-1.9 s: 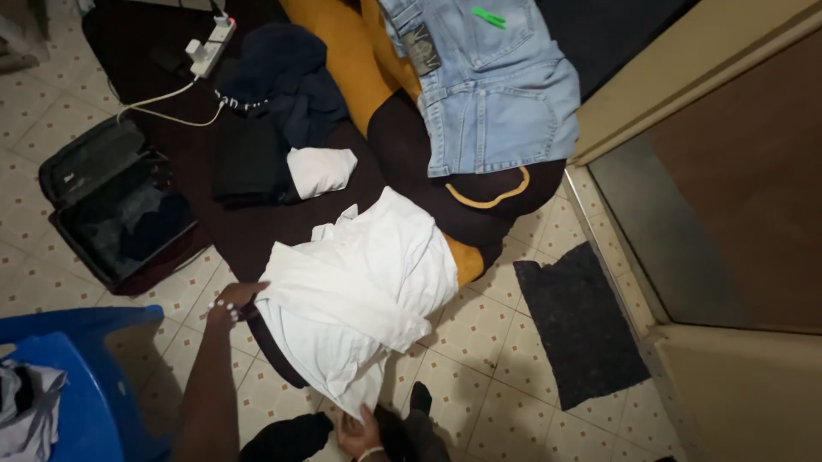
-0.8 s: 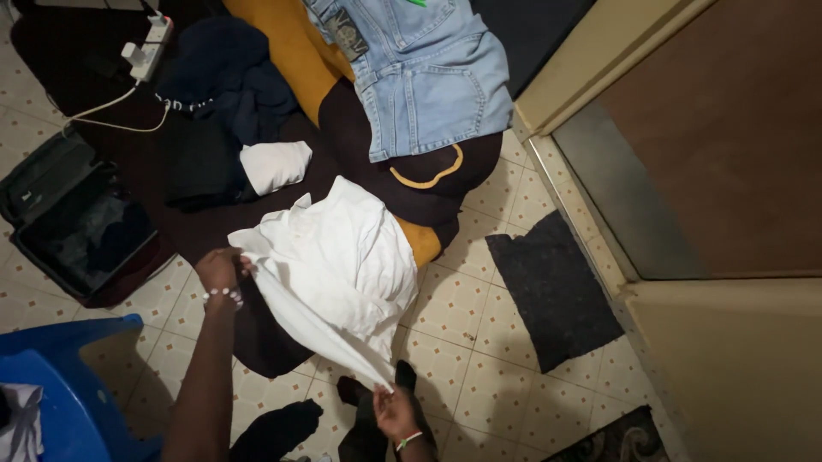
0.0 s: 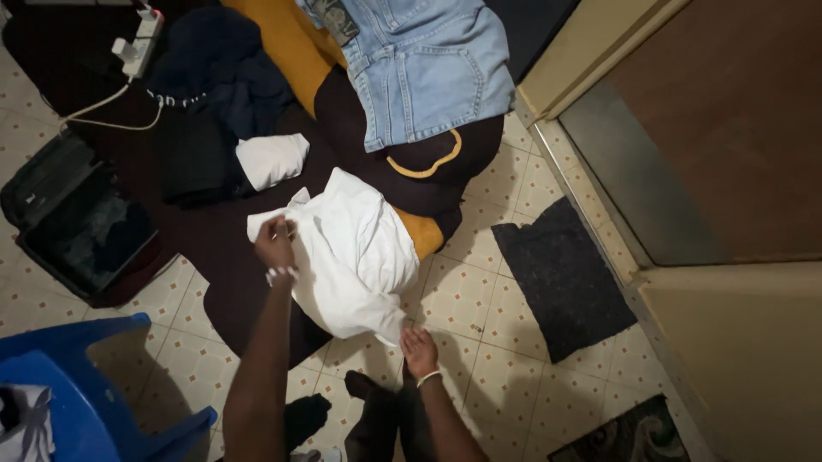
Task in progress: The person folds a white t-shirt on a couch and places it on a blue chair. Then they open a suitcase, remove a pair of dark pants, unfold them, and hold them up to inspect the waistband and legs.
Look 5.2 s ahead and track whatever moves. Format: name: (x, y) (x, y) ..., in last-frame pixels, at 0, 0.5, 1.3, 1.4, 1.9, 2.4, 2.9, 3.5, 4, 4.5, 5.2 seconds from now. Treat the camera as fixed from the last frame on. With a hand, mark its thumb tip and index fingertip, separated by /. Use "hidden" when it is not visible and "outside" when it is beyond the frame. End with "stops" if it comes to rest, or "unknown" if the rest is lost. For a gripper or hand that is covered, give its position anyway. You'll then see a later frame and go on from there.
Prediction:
white t-shirt: (344, 257) (344, 254) (340, 251) (342, 254) (339, 265) (334, 272) (342, 274) (330, 277) (325, 268) (318, 261) (329, 264)
left hand: (282, 221)/(285, 216) (321, 239)/(299, 222) (313, 219)/(290, 211) (310, 221)/(288, 214) (345, 189)/(356, 183) (327, 196)/(331, 179) (303, 182)/(306, 175) (258, 223)/(261, 209) (253, 244)/(250, 225) (316, 245)/(299, 222) (325, 255)/(310, 233)
right hand: (424, 323)/(411, 321) (334, 315)/(345, 289) (387, 336)/(399, 322) (404, 339)/(416, 333) (401, 289)/(407, 271) (391, 301)/(396, 288) (413, 328)/(425, 321) (397, 361)/(403, 356) (388, 361)/(392, 354) (353, 292)/(356, 292) (409, 326)/(415, 320)

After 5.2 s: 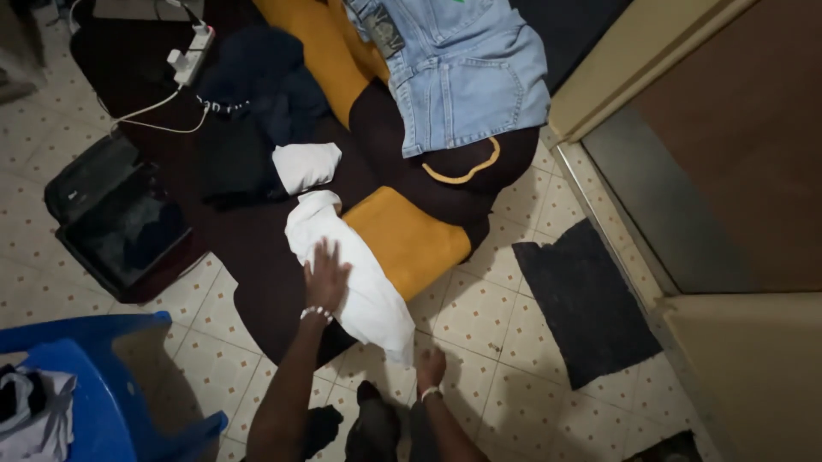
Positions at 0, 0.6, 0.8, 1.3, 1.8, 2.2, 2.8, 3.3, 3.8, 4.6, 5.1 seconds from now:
white t-shirt: (352, 276) (350, 279) (352, 302) (312, 306) (177, 267) (73, 219) outside outside (5, 133) outside outside
left hand: (349, 267)/(335, 243) (351, 291)/(349, 296) (334, 295)/(336, 289) (282, 288)/(287, 263) (136, 236)/(147, 216) (31, 200)/(47, 184) outside outside outside outside outside
right hand: (426, 345)/(431, 340) (380, 304)/(379, 297) (375, 309)/(367, 295) (309, 269)/(301, 222) (189, 236)/(192, 207) (70, 163)/(76, 146) outside (15, 175)/outside (178, 170)/(156, 161) (148, 169)/(132, 179) (162, 138)/(146, 176)

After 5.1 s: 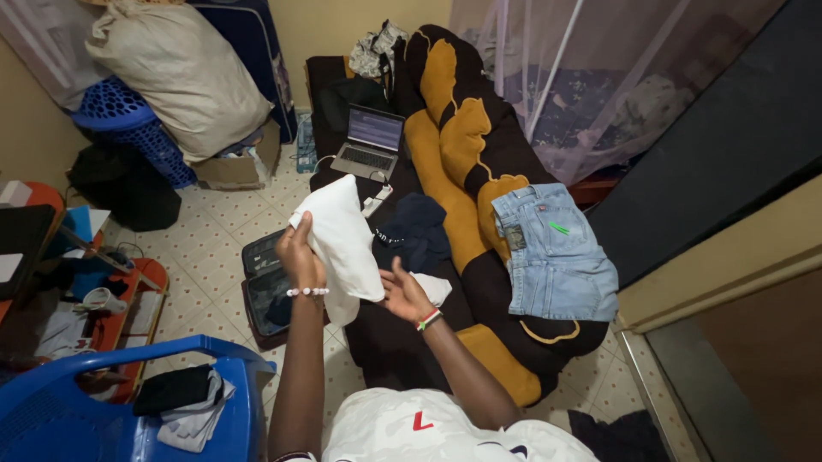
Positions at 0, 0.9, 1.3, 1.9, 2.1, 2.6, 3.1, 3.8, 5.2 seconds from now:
white t-shirt: (342, 241) (353, 248) (349, 254) (349, 250) (346, 250) (358, 252) (348, 246) (356, 248) (346, 248)
left hand: (308, 215)/(311, 215) (321, 223)/(323, 219) (325, 224)/(326, 238) (325, 222)/(322, 242) (323, 219)/(325, 232) (323, 224)/(318, 231) (324, 221)/(320, 223) (326, 220)/(321, 224) (315, 220)/(312, 221)
right hand: (398, 260)/(372, 272) (374, 250)/(368, 242) (382, 244)/(394, 230) (380, 260)/(374, 249) (371, 277)/(363, 262) (403, 251)/(405, 265) (357, 269)/(360, 252) (385, 246)/(388, 241) (380, 247)/(383, 239)

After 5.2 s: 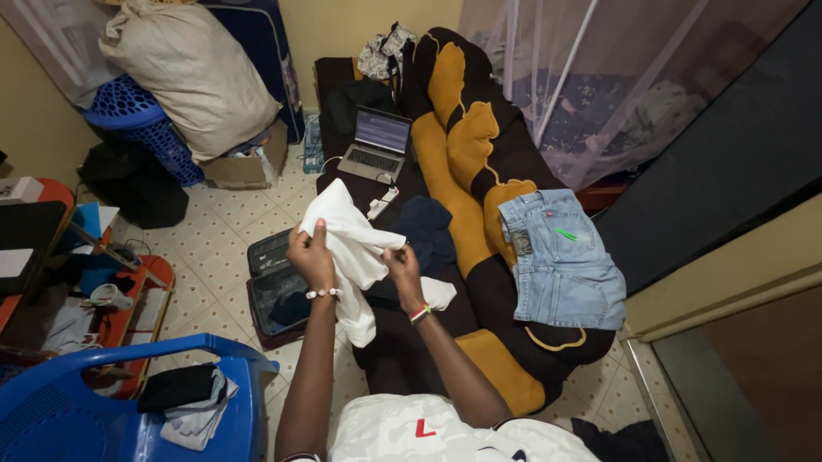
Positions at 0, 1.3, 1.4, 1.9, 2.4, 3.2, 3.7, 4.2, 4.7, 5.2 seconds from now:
white t-shirt: (352, 250) (353, 212) (353, 211) (345, 227) (366, 257) (374, 260) (382, 251) (386, 259) (382, 272) (384, 272)
left hand: (321, 222)/(318, 224) (331, 201)/(334, 205) (333, 200)/(336, 201) (314, 201)/(317, 193) (348, 222)/(346, 215) (357, 234)/(358, 227) (338, 232)/(335, 224) (363, 235)/(370, 232) (375, 251)/(372, 235) (374, 262)/(375, 242)
right hand: (386, 251)/(388, 242) (346, 243)/(362, 209) (340, 250)/(351, 217) (388, 254)/(388, 252) (377, 231)/(368, 225) (378, 246)/(369, 224) (386, 234)/(382, 213) (386, 247)/(380, 225) (402, 227)/(386, 232) (387, 245)/(380, 242)

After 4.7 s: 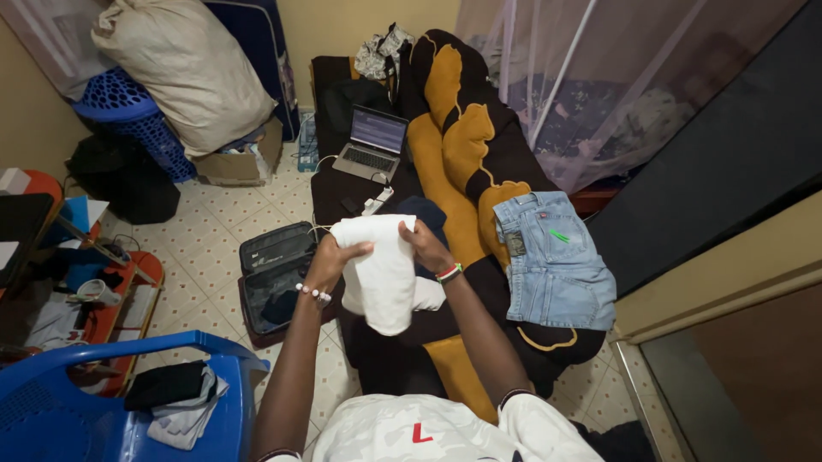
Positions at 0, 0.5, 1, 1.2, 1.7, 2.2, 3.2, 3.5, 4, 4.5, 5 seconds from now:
white t-shirt: (379, 269) (380, 269) (376, 266) (374, 260) (362, 264) (352, 254) (356, 259) (356, 254) (355, 253) (364, 262) (365, 272)
left hand: (372, 248)/(369, 232) (371, 259)/(372, 239) (360, 244)/(361, 238) (355, 240)/(346, 232) (336, 227)/(338, 219) (322, 223)/(326, 227) (321, 228)/(321, 220) (313, 244)/(290, 207) (345, 250)/(345, 240) (352, 259)/(343, 230) (341, 257)/(341, 240)
right hand: (400, 225)/(383, 229) (385, 243)/(377, 239) (386, 235)/(377, 233) (385, 235)/(376, 230) (389, 229)/(381, 222) (371, 253)/(390, 207) (372, 256)/(370, 242) (374, 249)/(370, 236) (374, 262)/(370, 230) (385, 241)/(381, 226) (380, 253)/(369, 237)

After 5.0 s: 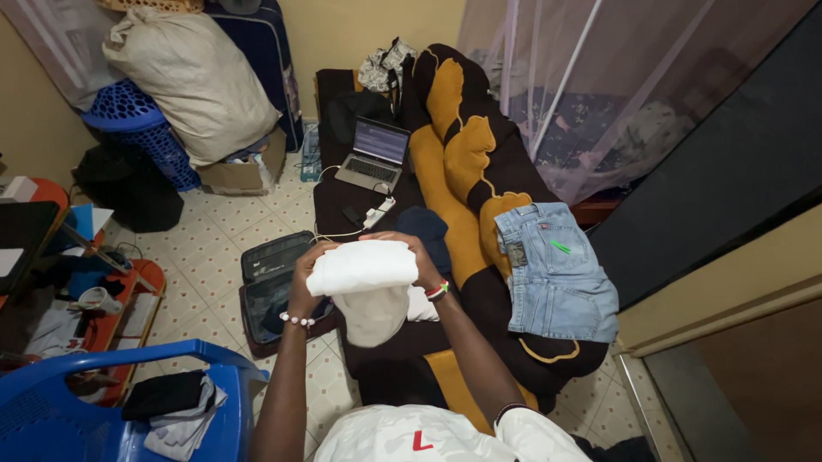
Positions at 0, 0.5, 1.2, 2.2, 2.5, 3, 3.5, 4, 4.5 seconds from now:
white t-shirt: (366, 282) (374, 287) (355, 270) (359, 270) (375, 266) (363, 265) (374, 266) (362, 263) (361, 263)
left hand: (342, 266)/(343, 250) (347, 267)/(352, 242) (317, 261)/(333, 241) (414, 255)/(402, 224) (391, 249)/(376, 221) (409, 257)/(390, 228) (396, 256)/(373, 227) (426, 289)/(403, 246) (401, 292)/(396, 266)
right hand: (381, 263)/(371, 247) (384, 265)/(378, 256) (415, 227)/(406, 223) (373, 267)/(381, 238) (384, 258)/(381, 235) (404, 250)/(380, 235) (408, 250)/(381, 234) (409, 252)/(388, 235) (412, 240)/(379, 235)

